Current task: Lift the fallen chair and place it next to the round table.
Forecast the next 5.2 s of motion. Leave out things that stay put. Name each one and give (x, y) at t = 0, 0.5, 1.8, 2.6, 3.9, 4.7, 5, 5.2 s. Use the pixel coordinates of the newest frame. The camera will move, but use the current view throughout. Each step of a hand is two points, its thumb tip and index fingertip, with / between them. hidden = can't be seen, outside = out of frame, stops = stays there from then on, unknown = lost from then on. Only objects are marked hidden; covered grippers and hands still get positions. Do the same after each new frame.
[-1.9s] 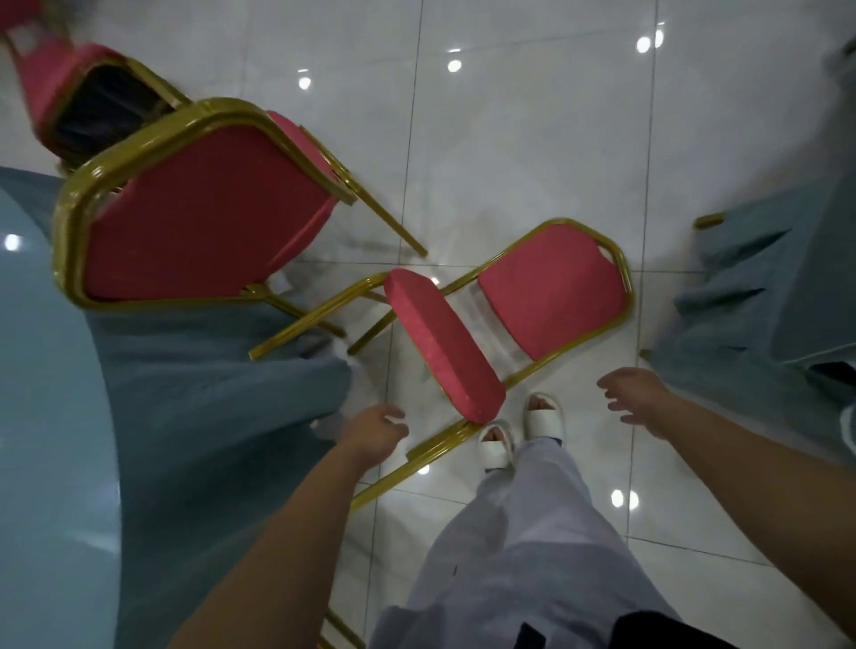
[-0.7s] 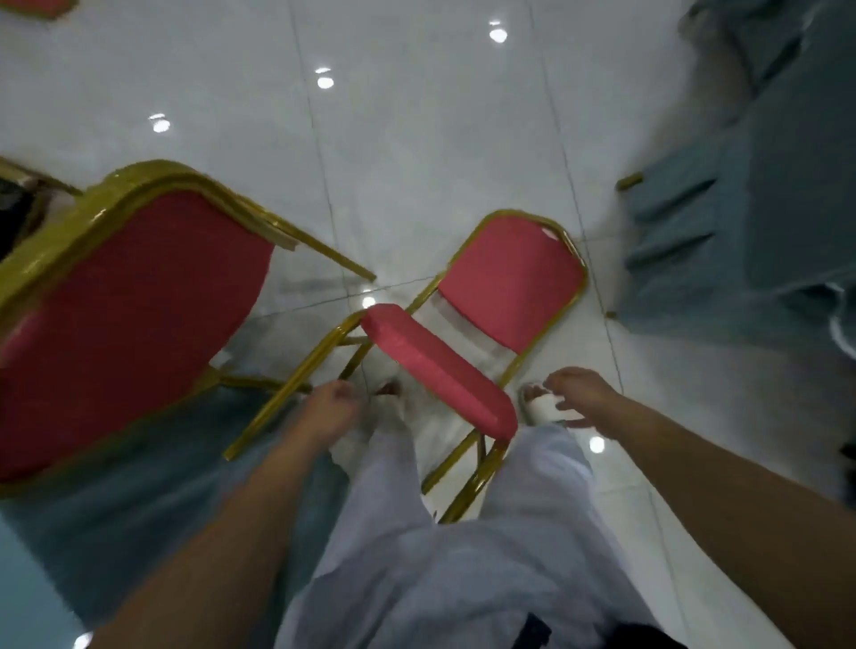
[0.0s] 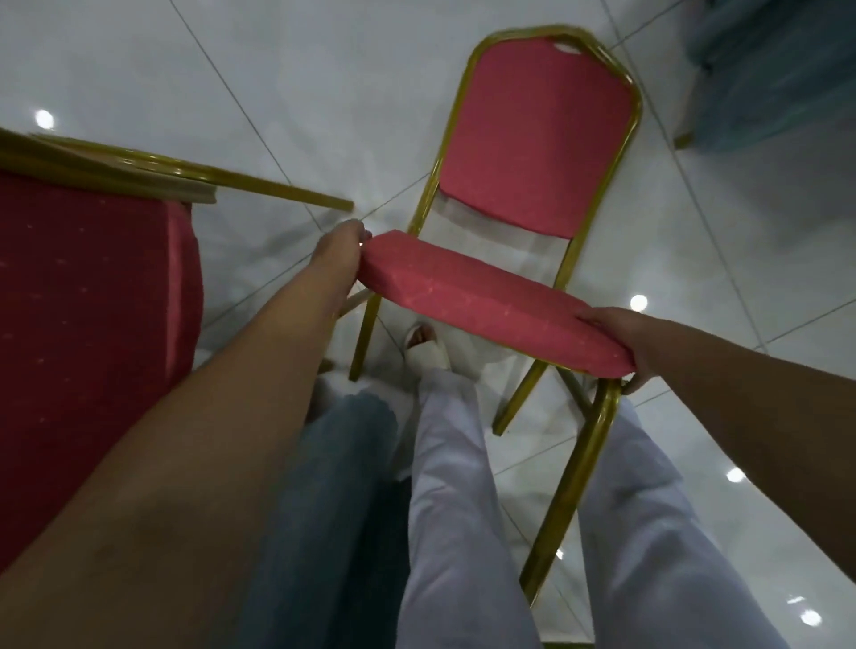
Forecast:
red banquet chair with gold frame: (502, 268) (496, 273) (556, 137) outside (532, 518) (342, 552) stops
left hand: (365, 236)/(376, 243) (423, 259)/(391, 272) (437, 251)/(375, 164) unknown
right hand: (567, 314)/(586, 341) (573, 314)/(575, 347) (654, 247)/(721, 204) unknown

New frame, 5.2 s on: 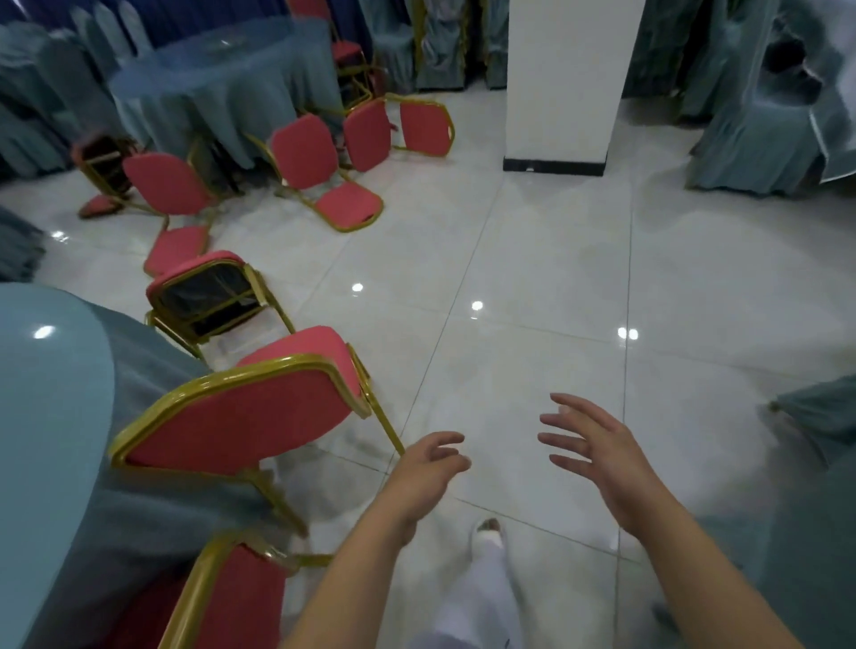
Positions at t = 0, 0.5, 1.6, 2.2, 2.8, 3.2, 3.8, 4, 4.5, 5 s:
red banquet chair with gold frame: (207, 297) (207, 297) (207, 297) (207, 297) (207, 297) (212, 292) (218, 292) (205, 271) (169, 235) (169, 252)
left hand: (468, 461)/(468, 441) (468, 243)/(470, 236) (321, 171)/(318, 171) (230, 189)/(228, 192) (182, 244)/(180, 257) (164, 286)/(150, 304) (175, 284)/(174, 296) (161, 258)/(160, 271) (132, 235)/(118, 247) (173, 265)/(156, 275)
right hand: (560, 410)/(551, 399) (546, 216)/(540, 216) (356, 141)/(354, 145) (254, 156)/(254, 161) (220, 210)/(229, 215) (231, 258)/(245, 265) (231, 262)/(244, 270) (224, 243)/(234, 249) (189, 215)/(204, 217) (189, 234)/(198, 236)

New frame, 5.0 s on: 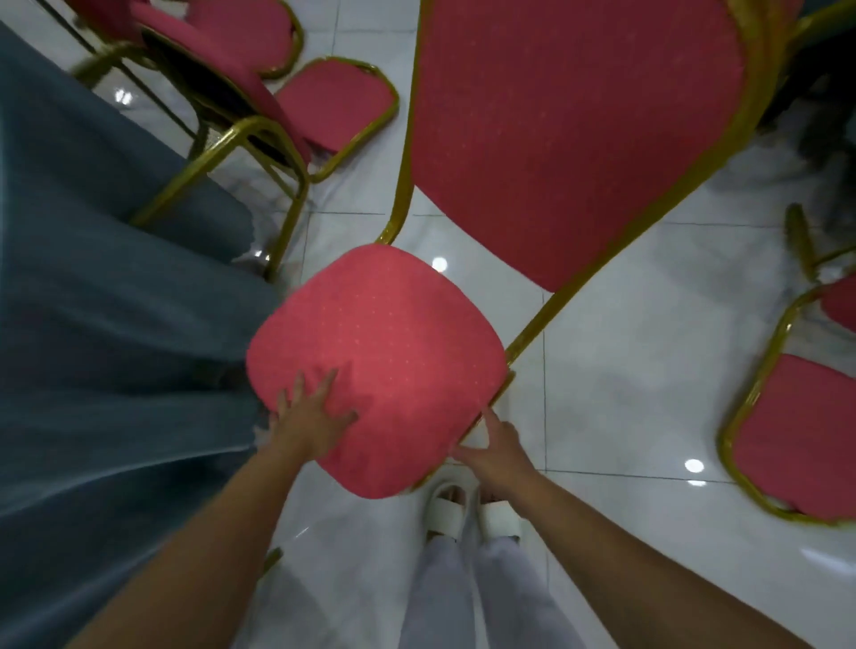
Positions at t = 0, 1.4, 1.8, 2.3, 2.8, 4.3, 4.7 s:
red banquet chair with gold frame: (428, 314) (391, 384) (400, 461) (290, 453) stops
left hand: (359, 407)/(335, 364) (590, 133)/(416, 13) (623, 379)/(488, 212) (551, 22)/outside outside outside outside
right hand: (434, 444)/(476, 396) (651, 193)/(600, 197) (589, 49)/(555, 59) outside outside outside outside

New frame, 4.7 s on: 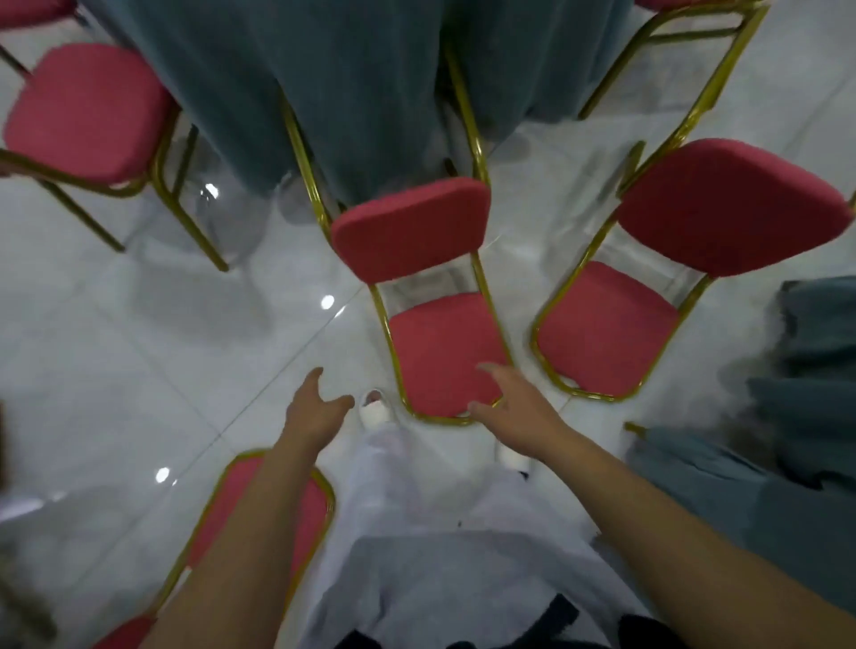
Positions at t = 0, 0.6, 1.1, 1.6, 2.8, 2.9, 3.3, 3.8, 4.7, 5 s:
red banquet chair with gold frame: (428, 281) (428, 281) (446, 338) (431, 321) (325, 192) stops
red banquet chair with gold frame: (675, 248) (675, 248) (675, 248) (675, 248) (675, 248) (675, 248) (675, 248) (675, 248) (607, 329) (631, 323)
left hand: (352, 397)/(321, 369) (402, 408)/(380, 403) (415, 386)/(406, 390) (390, 419)/(382, 429) (543, 396)/(515, 326) (570, 399)/(545, 331) (614, 344)/(594, 295) (560, 334)/(547, 314) (553, 323)/(547, 326) (562, 329)/(549, 337)
right hand: (469, 403)/(478, 362) (472, 390)/(481, 366) (487, 358)/(504, 352) (508, 379)/(515, 386) (674, 424)/(729, 389) (700, 436)/(752, 408) (722, 412)/(742, 405) (652, 372)/(669, 380) (629, 370)/(631, 374) (626, 388)/(619, 405)

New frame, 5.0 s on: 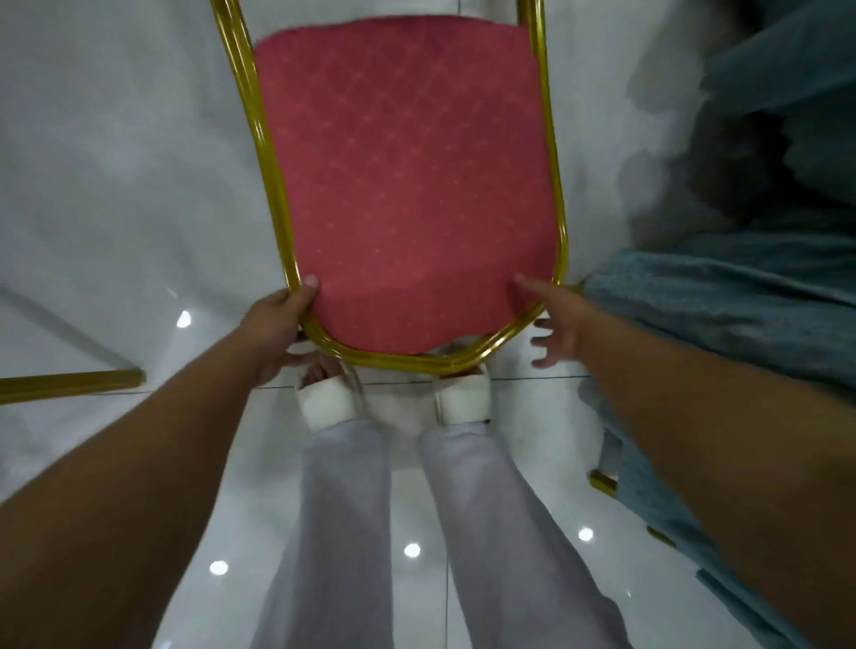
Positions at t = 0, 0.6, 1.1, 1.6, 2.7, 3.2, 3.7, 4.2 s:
red banquet chair with gold frame: (412, 167) outside outside hidden hidden hidden outside outside
left hand: (314, 275)/(317, 295) (396, 443)/(362, 490) (662, 533)/(539, 524) unknown
right hand: (509, 279)/(518, 300) (548, 505)/(516, 522) outside/(669, 615) unknown

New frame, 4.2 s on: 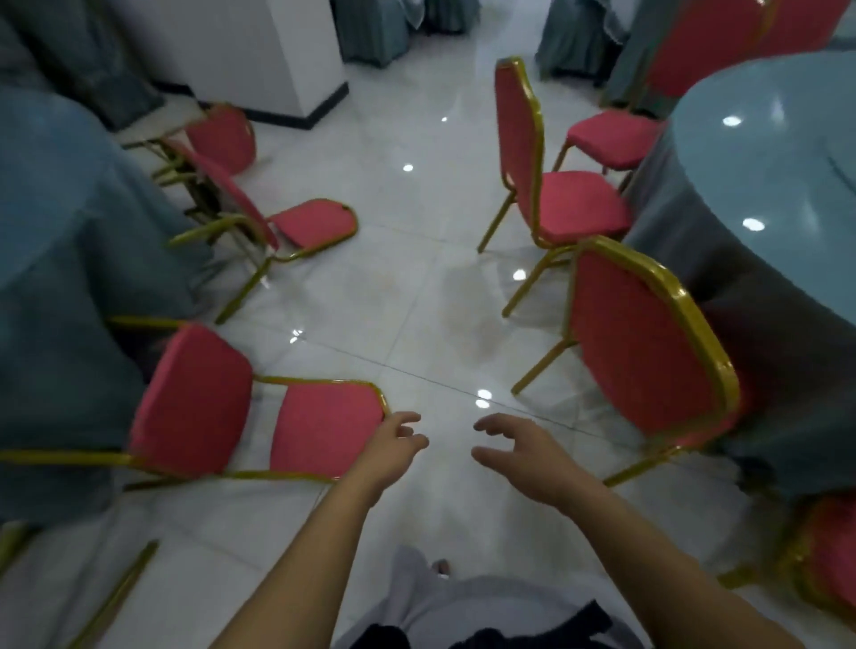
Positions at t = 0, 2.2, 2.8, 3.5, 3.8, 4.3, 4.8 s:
red banquet chair with gold frame: (247, 415) (279, 424) (213, 343) (159, 402) (159, 402) (159, 402) hidden
left hand: (425, 437)/(424, 417) (322, 479)/(333, 480) (253, 418)/(250, 426) (234, 227)/(189, 216) (310, 164)/(279, 158) (351, 110)/(333, 105) (340, 60)/(326, 59)
right hand: (472, 447)/(474, 426) (342, 395)/(350, 393) (308, 297)/(310, 294) (286, 201)/(281, 192) (318, 130)/(315, 124) (385, 87)/(388, 85) (366, 30)/(369, 29)

